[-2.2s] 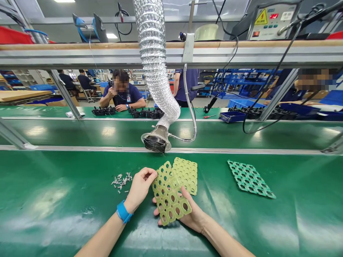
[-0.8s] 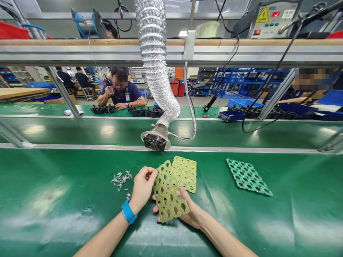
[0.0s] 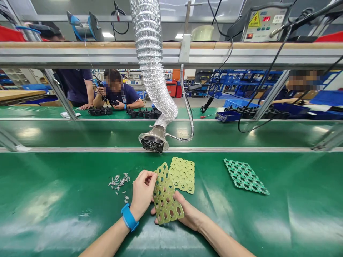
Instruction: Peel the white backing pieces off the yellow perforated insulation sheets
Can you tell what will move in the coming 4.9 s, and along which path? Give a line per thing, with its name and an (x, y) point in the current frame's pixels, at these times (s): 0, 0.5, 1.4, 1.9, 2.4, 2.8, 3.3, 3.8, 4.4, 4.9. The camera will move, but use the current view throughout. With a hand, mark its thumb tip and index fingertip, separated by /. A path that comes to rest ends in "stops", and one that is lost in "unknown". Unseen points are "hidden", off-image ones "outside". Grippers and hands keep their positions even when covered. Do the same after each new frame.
yellow perforated insulation sheet: (167, 194) (167, 194) (178, 179) (181, 176) stops
left hand: (156, 173)/(157, 179) (157, 172)/(157, 178) (148, 177)/(148, 182) (150, 174)/(151, 178) (165, 180)/(165, 181) (169, 186)/(167, 192) stops
right hand: (176, 191)/(155, 187) (177, 187)/(155, 197) (191, 170)/(167, 174) (194, 168)/(172, 170) stops

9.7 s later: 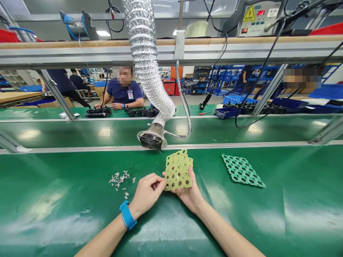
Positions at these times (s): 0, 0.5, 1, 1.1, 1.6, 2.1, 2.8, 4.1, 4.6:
left hand: (163, 179)/(164, 187) (124, 181)/(125, 184) (123, 186)/(121, 192) (124, 185)/(122, 190) (168, 171)/(165, 172) (169, 177)/(171, 179) (168, 178)/(169, 172) (166, 177)/(167, 173) (166, 179)/(170, 176)

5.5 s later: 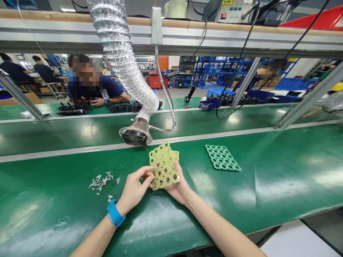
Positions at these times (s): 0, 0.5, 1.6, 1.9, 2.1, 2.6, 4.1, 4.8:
left hand: (153, 175)/(156, 170) (154, 176)/(156, 171) (158, 179)/(157, 186) (158, 179)/(157, 186) (156, 178)/(155, 185) (156, 174)/(155, 180) (116, 178)/(116, 183) (152, 169)/(153, 173)

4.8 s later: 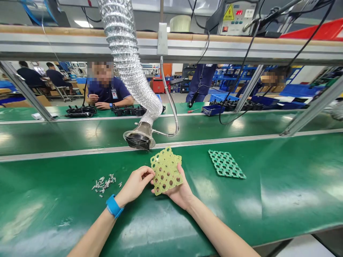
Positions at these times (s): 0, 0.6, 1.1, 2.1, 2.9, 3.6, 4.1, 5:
left hand: (155, 173)/(155, 177) (153, 174)/(151, 172) (152, 175)/(151, 172) (153, 175)/(152, 172) (151, 178)/(153, 173) (154, 173)/(154, 170) (155, 174)/(153, 170) (125, 218)/(129, 193)

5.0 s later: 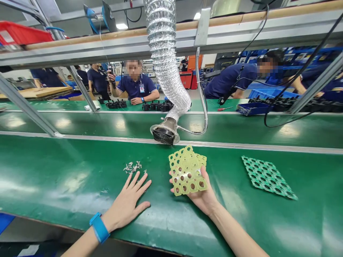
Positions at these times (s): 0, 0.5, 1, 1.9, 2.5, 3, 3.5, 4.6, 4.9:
pile of white backing pieces: (132, 168) (130, 164) (144, 170) (135, 166) stops
left hand: (148, 201)/(152, 181) (155, 171)/(155, 159) (142, 164)/(143, 159) (140, 154)/(138, 157) (175, 162)/(175, 162) (174, 164)/(171, 168) (172, 163)/(171, 167) (171, 165)/(170, 171) (171, 165)/(171, 171)
right hand: (199, 165)/(178, 165) (202, 162)/(181, 163) (203, 162)/(181, 163) (204, 161)/(178, 164) (203, 162)/(177, 164) (200, 164)/(175, 166) (199, 165)/(176, 168) (196, 170)/(175, 169) (194, 170)/(175, 171)

